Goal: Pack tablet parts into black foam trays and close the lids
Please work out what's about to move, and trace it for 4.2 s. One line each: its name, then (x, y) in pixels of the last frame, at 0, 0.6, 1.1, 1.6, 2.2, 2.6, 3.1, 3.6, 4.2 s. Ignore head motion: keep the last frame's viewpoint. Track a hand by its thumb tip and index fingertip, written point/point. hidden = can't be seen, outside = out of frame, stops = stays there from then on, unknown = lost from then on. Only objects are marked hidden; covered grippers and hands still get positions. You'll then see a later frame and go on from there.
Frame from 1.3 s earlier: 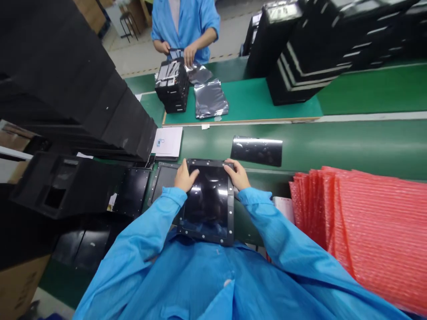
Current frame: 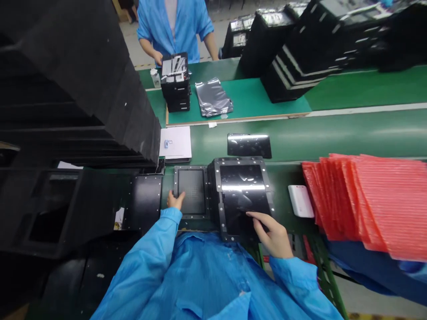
black studded fixture plate: (191, 192) (239, 215) (235, 201) (253, 193) stops
black studded fixture plate: (146, 202) (146, 202) (146, 202) (147, 199) (164, 212) (214, 197) (226, 191) stops
thin metal pry tool: hidden (299, 194) (299, 194) hidden hidden hidden (267, 188) (276, 183) (281, 196)
left hand: (185, 194)/(173, 190) (275, 249)/(267, 229) (231, 246)/(220, 229) (157, 204)/(149, 202) (147, 211)/(149, 216) (199, 192)/(196, 193) (230, 184)/(213, 171) (232, 184)/(215, 172) (234, 184)/(215, 170)
right hand: (253, 219)/(244, 214) (272, 206)/(253, 199) (285, 201)/(278, 185) (264, 196)/(268, 182) (254, 197)/(262, 196) (260, 201)/(263, 191) (267, 193)/(266, 187) (273, 194)/(272, 181) (289, 199)/(281, 193)

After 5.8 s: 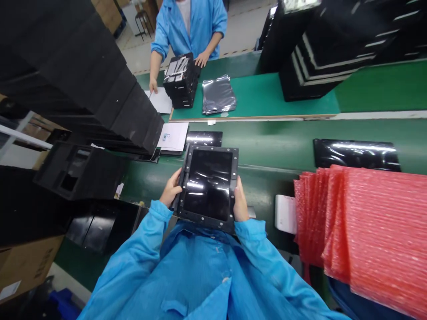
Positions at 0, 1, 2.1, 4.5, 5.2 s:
tablet screen panel: (208, 184) (157, 174) (80, 165) (76, 166) (76, 166)
glossy black film sheet: (204, 140) hidden (188, 132) (209, 180) (208, 183)
left hand: (180, 187)/(183, 165) (139, 182)/(160, 179) (81, 174)/(86, 173) (194, 158)/(192, 149) (199, 222)/(204, 217)
right hand: (235, 187)/(235, 174) (169, 189)/(170, 183) (171, 128)/(175, 135) (225, 167)/(231, 155) (225, 153)/(228, 145)

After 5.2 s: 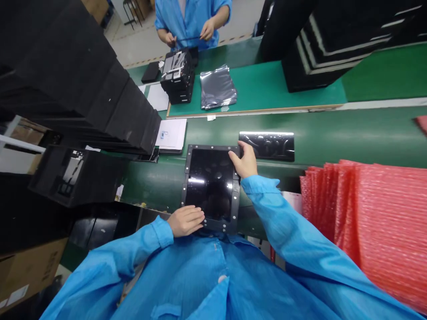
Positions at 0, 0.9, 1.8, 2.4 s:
glossy black film sheet: (210, 184) (197, 176) hidden hidden
left hand: (204, 226)/(209, 220) (184, 194)/(186, 179) (197, 225)/(200, 208) (188, 223)/(183, 207)
right hand: (227, 152)/(231, 143) (193, 192)/(191, 184) (220, 184)/(217, 176) (231, 146)/(230, 145)

